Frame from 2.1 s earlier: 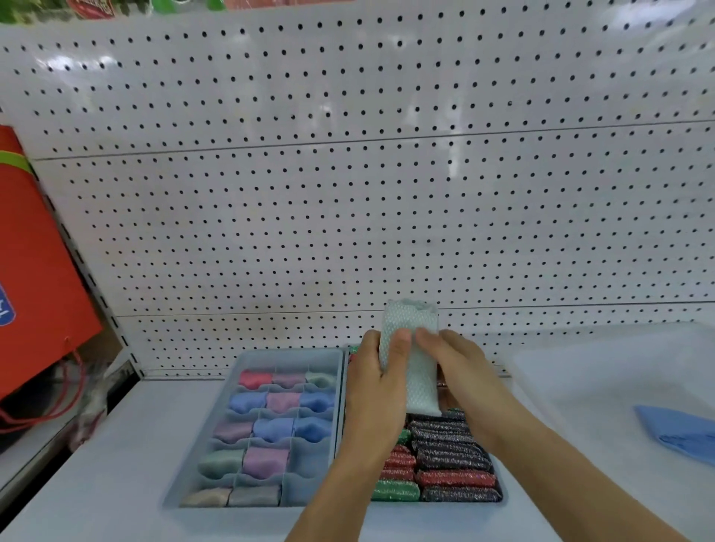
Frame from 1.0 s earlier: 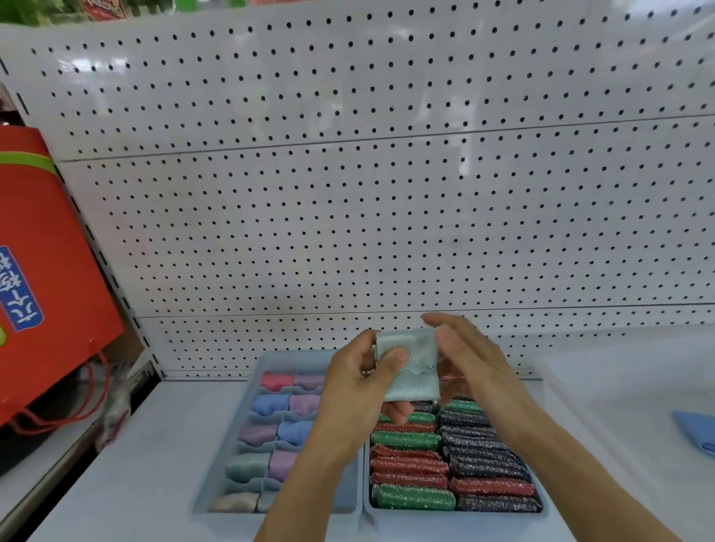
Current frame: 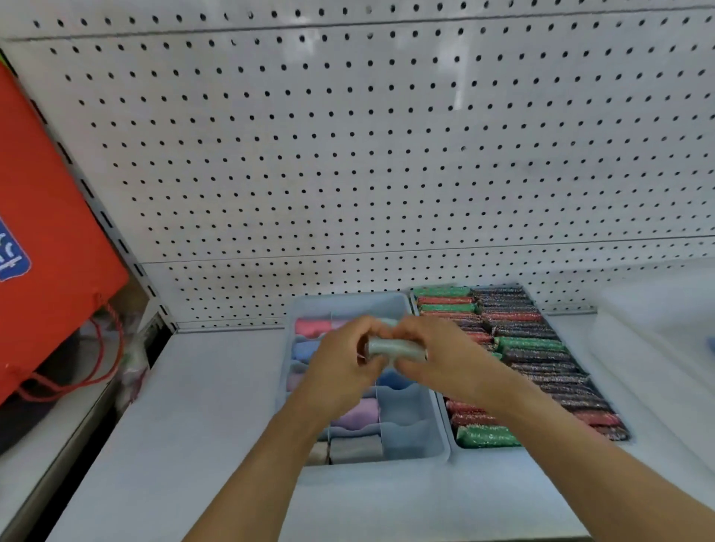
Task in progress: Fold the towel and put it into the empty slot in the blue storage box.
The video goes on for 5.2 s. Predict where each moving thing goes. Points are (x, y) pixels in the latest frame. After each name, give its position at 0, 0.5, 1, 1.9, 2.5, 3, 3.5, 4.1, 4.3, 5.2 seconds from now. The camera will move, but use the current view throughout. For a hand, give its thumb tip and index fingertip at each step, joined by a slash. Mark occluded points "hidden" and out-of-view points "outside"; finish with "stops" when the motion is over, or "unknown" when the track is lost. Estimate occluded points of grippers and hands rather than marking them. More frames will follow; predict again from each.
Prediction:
pale green towel: (394, 349) (392, 399) (388, 410) (403, 408) stops
blue towel: (711, 344) (711, 344) (711, 344) (711, 344) outside (637, 314) (579, 334) (529, 324) (540, 293) (538, 271)
left hand: (383, 359)/(392, 341) (369, 405)/(373, 385) (362, 403)/(371, 394) outside/(702, 314) (707, 341)/(695, 326) outside (694, 207)/(691, 222) (655, 192)/(638, 240) (664, 198)/(674, 223) (661, 280)/(598, 319)
right hand: (395, 359)/(394, 345) (403, 389)/(394, 378) (401, 403)/(396, 395) outside outside outside outside/(647, 288) (672, 236)/(624, 253) (688, 215)/(632, 244) (707, 113)/(713, 152)

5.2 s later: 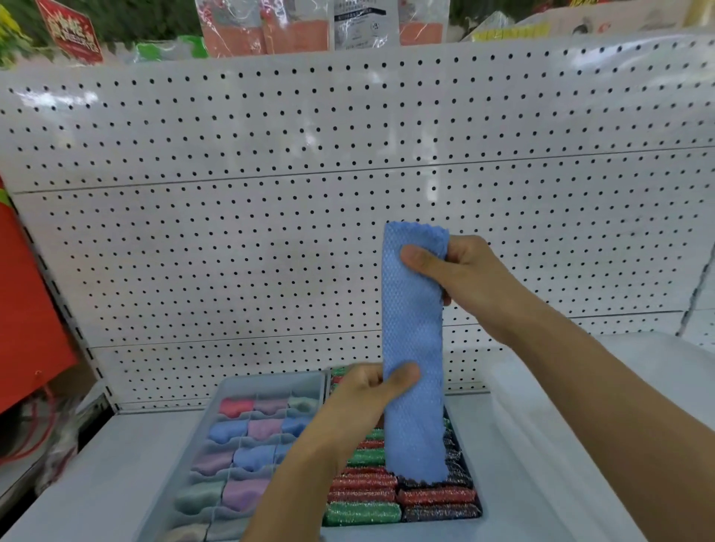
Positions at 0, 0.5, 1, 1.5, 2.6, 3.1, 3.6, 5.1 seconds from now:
blue towel: (413, 352) (402, 396) (398, 412) (393, 381) (324, 388) (261, 431) (263, 516) hidden
left hand: (422, 361)/(413, 394) (389, 351)/(411, 364) (381, 384)/(403, 384) (380, 343)/(384, 379) (313, 385)/(324, 380) (262, 444)/(271, 416) (258, 519)/(261, 491) (373, 419)/(367, 389)
right hand: (405, 250)/(409, 273) (395, 349)/(386, 345) (419, 417)/(396, 403) (394, 356)/(389, 364) (346, 387)/(334, 380) (284, 436)/(280, 426) (284, 504)/(281, 504) (372, 433)/(390, 398)

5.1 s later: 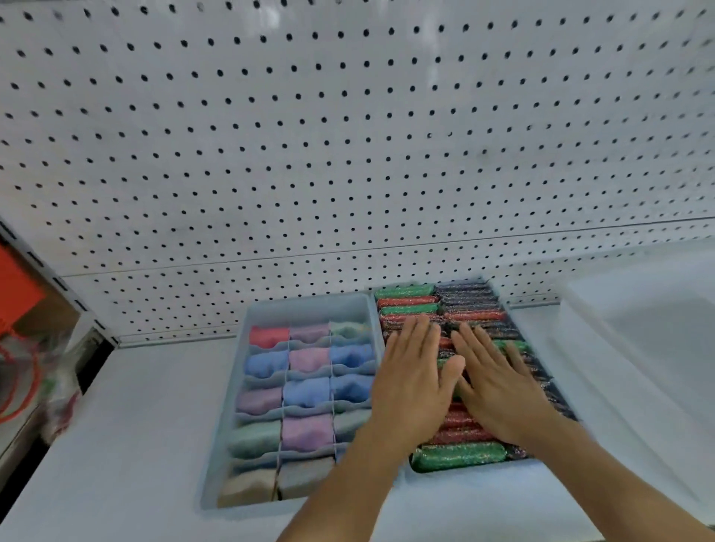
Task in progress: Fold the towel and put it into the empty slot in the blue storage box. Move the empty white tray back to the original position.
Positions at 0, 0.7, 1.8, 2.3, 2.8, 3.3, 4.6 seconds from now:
white plastic tray: (654, 352) (654, 352) (654, 352) (654, 352) (654, 352) (654, 352) (687, 392)
left hand: (459, 354)/(432, 314) (448, 320)/(427, 291) (280, 400)/(247, 364) (259, 399)/(232, 375) (378, 456)/(361, 431) (656, 525)/(629, 465) outside/(706, 381)
right hand: (465, 372)/(458, 324) (461, 311)/(449, 285) (433, 428)/(410, 383) (433, 414)/(414, 370) (420, 465)/(409, 417) outside outside

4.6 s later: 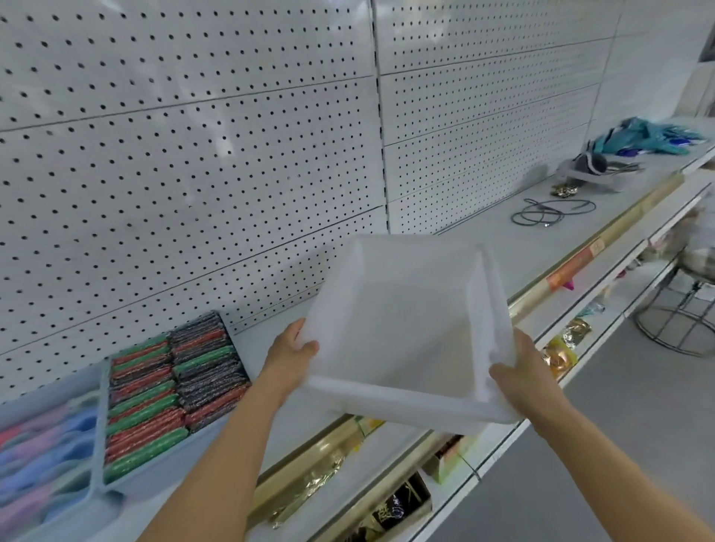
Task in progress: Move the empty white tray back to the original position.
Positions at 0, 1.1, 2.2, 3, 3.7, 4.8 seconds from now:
white plastic tray: (408, 330) (349, 520) outside hidden hidden hidden
left hand: (313, 344)/(309, 322) outside unknown
right hand: (498, 370)/(505, 330) outside/(580, 537) outside unknown

